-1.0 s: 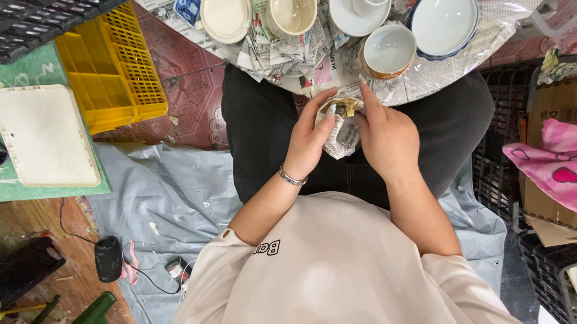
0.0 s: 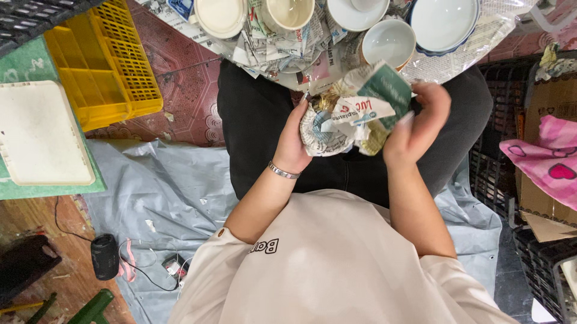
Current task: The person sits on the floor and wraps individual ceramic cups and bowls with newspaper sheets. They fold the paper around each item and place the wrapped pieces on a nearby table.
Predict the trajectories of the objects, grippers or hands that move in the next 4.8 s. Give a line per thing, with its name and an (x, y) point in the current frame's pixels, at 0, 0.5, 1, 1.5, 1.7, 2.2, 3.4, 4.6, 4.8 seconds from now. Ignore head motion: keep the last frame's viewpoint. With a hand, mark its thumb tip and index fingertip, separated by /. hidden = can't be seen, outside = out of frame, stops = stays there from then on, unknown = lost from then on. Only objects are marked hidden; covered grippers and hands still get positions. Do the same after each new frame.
small ceramic cup with orange pattern: hidden hidden hidden hidden hidden hidden (328, 101) (338, 133) (327, 134)
crumpled newspaper sheet: (347, 115) (348, 140) (342, 107) (345, 97) (347, 103) (350, 104) (326, 75) (327, 140) (315, 112)
left hand: (305, 103)/(330, 95) (325, 111)/(347, 113) (315, 112)/(326, 99) (317, 109)/(320, 94) (313, 105)/(325, 91) (316, 107)/(336, 98) (291, 100)/(310, 90) (306, 121)/(317, 114) (299, 122)/(307, 113)
right hand: (404, 110)/(424, 86) (372, 111)/(377, 102) (343, 133)/(376, 101) (375, 110)/(377, 106) (377, 111)/(367, 114) (356, 134)/(355, 111) (332, 160)/(335, 133) (337, 147)/(340, 129) (333, 131)/(334, 122)

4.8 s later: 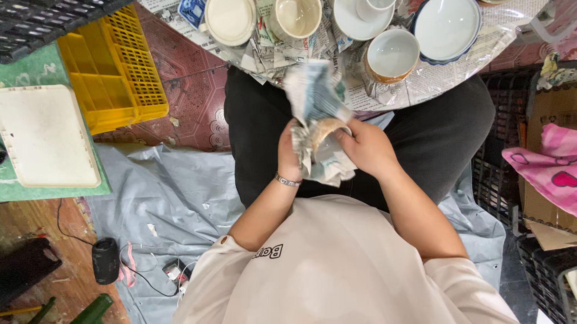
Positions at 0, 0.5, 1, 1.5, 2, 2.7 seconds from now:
small ceramic cup with orange pattern: (329, 138) (331, 97) (340, 76) stops
crumpled newspaper sheet: (317, 117) (242, 110) (245, 117) (261, 137) (291, 205) (337, 155)
yellow-stained green newspaper piece: hidden (278, 107) (281, 109) (296, 124) (272, 143) (264, 154)
left hand: (301, 126)/(309, 118) (234, 125)/(239, 117) (234, 127)/(238, 116) (259, 138)/(255, 124) (279, 184)/(274, 148) (242, 150)/(241, 143)
right hand: (335, 134)/(336, 126) (341, 100)/(336, 103) (341, 89)/(338, 92) (319, 156)/(319, 128) (298, 186)/(279, 168) (349, 144)/(330, 129)

